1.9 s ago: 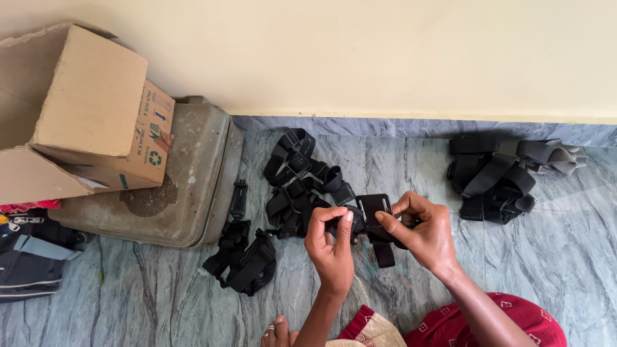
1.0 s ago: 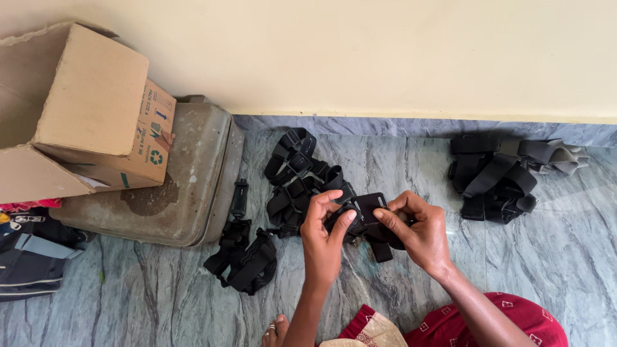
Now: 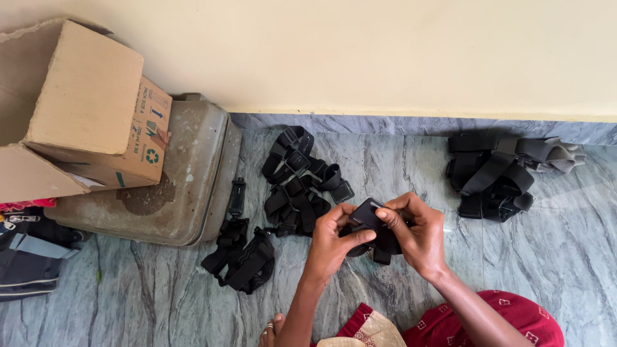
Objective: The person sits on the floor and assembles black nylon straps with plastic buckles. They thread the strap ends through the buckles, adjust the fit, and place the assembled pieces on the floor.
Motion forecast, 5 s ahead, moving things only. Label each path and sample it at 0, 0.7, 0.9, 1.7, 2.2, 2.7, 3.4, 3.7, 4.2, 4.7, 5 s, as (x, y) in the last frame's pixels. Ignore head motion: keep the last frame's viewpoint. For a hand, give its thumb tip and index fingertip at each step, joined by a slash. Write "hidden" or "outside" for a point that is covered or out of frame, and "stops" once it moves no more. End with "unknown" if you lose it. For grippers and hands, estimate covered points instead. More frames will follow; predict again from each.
black nylon strap harness with slotted plastic buckle plate: (368, 218) (371, 218) (369, 220) (379, 222) (377, 226) (380, 221) (364, 218) (352, 217) stops
left hand: (376, 234)/(366, 219) (367, 224)/(364, 224) (372, 231)/(372, 227) (373, 230)/(368, 231) (374, 231)/(368, 235) (371, 228)/(367, 231) (362, 221)/(363, 218) (353, 215)/(357, 204) (366, 220)/(351, 214) (345, 211)/(344, 216) (345, 213)/(342, 220)
right hand: (382, 212)/(387, 210) (380, 216)/(383, 205) (379, 218)/(381, 208) (392, 215)/(394, 211) (391, 219)/(392, 215) (395, 213)/(396, 209) (408, 199)/(380, 202) (439, 185)/(412, 191) (383, 217)/(374, 209) (383, 209)/(376, 217) (382, 210)/(379, 222)

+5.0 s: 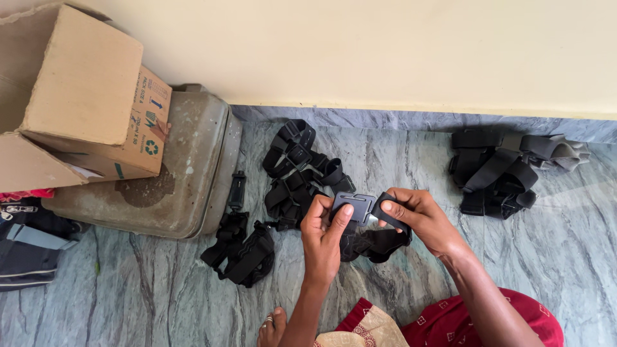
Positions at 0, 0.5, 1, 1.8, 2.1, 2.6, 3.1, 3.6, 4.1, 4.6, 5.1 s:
left hand: (347, 207)/(344, 214) (345, 207)/(340, 216) (343, 205)/(345, 197) (356, 210)/(352, 192) (352, 208)/(349, 194) (351, 208)/(352, 198) (347, 207)/(348, 198) (342, 207)/(342, 194) (346, 208)/(345, 190) stops
right hand: (384, 205)/(381, 217) (382, 203)/(377, 216) (377, 221)/(377, 213) (375, 228)/(389, 222) (375, 227)/(385, 219) (375, 228)/(383, 223) (375, 222)/(375, 226) (372, 230)/(370, 233) (378, 215)/(371, 223) (372, 223)/(375, 227) (370, 219)/(372, 226)

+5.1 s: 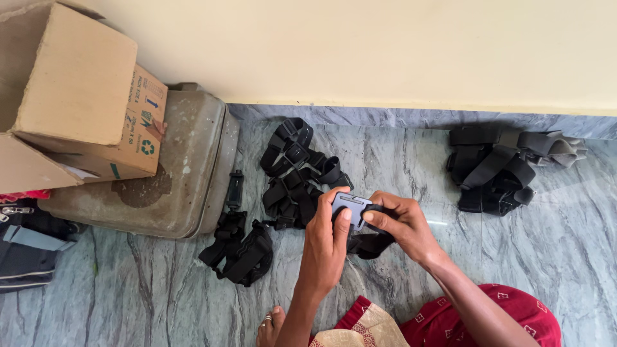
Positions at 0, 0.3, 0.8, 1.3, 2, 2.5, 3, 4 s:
left hand: (348, 208)/(346, 190) (359, 220)/(350, 192) (362, 221)/(350, 200) (366, 226)/(356, 209) (366, 224)/(354, 204) (365, 223)/(352, 205) (367, 225)/(358, 210) (364, 226)/(356, 209)
right hand: (368, 216)/(371, 223) (371, 210)/(368, 217) (372, 219)/(378, 225) (378, 227)/(377, 229) (376, 212)/(372, 221) (380, 222)/(381, 193) (382, 228)/(375, 211) (380, 230)/(371, 215)

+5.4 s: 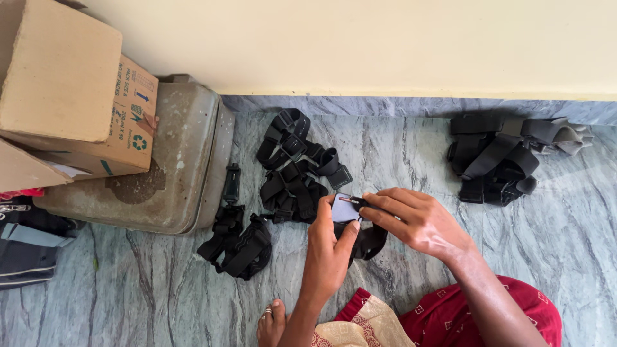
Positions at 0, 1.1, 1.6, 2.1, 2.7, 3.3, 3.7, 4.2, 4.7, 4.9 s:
black nylon strap harness with slotted plastic buckle plate: (347, 210) (361, 180) (374, 196) (378, 197) (374, 201) (375, 202) (378, 202) (376, 204) (369, 208) (373, 204)
left hand: (356, 221)/(347, 202) (344, 202)/(331, 201) (357, 206)/(352, 205) (357, 208)/(353, 204) (356, 216)/(349, 218) (357, 218)/(358, 218) (356, 217)/(358, 212) (357, 219)/(346, 219) (361, 226)/(346, 226) (366, 221)/(355, 216)
right hand: (386, 226)/(368, 206) (368, 195)/(362, 191) (374, 208)/(368, 200) (379, 205)/(379, 197) (372, 210)/(375, 202) (380, 203)/(373, 198) (381, 205)/(377, 197) (374, 212)/(375, 207) (364, 220)/(365, 209) (373, 216)/(372, 203)

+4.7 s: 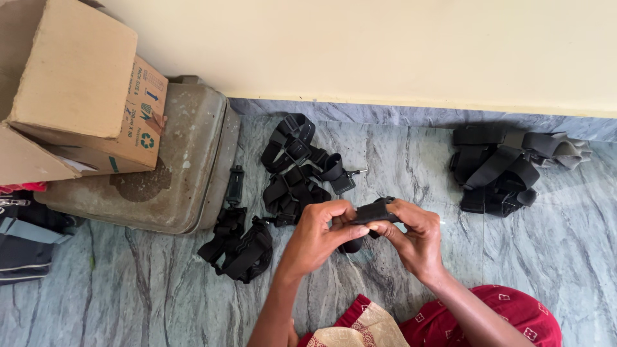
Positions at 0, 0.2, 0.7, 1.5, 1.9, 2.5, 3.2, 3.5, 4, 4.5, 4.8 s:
black nylon strap harness with slotted plastic buckle plate: (375, 213) (379, 210) (389, 205) (383, 214) (381, 220) (363, 210) (309, 160) (263, 146) (297, 170) (350, 196) (346, 198)
left hand: (367, 232)/(351, 230) (373, 226)/(361, 221) (377, 228)/(373, 221) (365, 223)/(359, 220) (365, 222)/(365, 226) (346, 210)/(343, 220) (282, 148)/(288, 150) (205, 116)/(214, 121) (271, 156)/(265, 152) (341, 202)/(331, 183) (341, 204)/(327, 178)
right hand: (370, 226)/(371, 214) (378, 221)/(378, 208) (393, 216)/(391, 205) (390, 223)/(384, 214) (400, 199)/(382, 221) (385, 197)/(375, 193) (350, 224)/(345, 218) (364, 207)/(355, 185) (382, 196)/(370, 177) (374, 198)/(368, 199) (378, 196)/(371, 207)

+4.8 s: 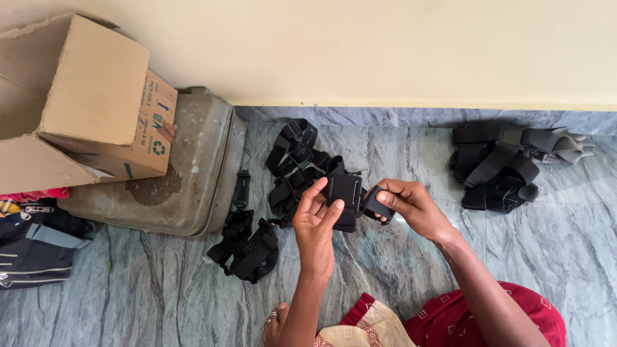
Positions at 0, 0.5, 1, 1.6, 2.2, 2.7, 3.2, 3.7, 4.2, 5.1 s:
black nylon strap harness with slotted plastic buckle plate: (347, 197) (350, 203) (351, 204) (350, 205) (351, 205) (349, 205) (349, 207) (347, 208) (344, 209) (351, 205)
left hand: (342, 202)/(328, 178) (345, 205)/(334, 182) (346, 208)/(334, 185) (350, 211)/(330, 190) (352, 212)/(332, 197) (349, 211)/(329, 197) (347, 211)/(331, 197) (347, 212)/(330, 199) (344, 210)/(329, 200) (346, 209)/(335, 210)
right hand: (378, 195)/(372, 206) (371, 219)/(374, 213) (374, 215)/(375, 211) (382, 195)/(373, 204) (376, 194)/(359, 197) (370, 198)/(362, 202) (367, 200)/(354, 201) (361, 206)/(349, 204) (359, 207)/(350, 209) (371, 199)/(363, 209)

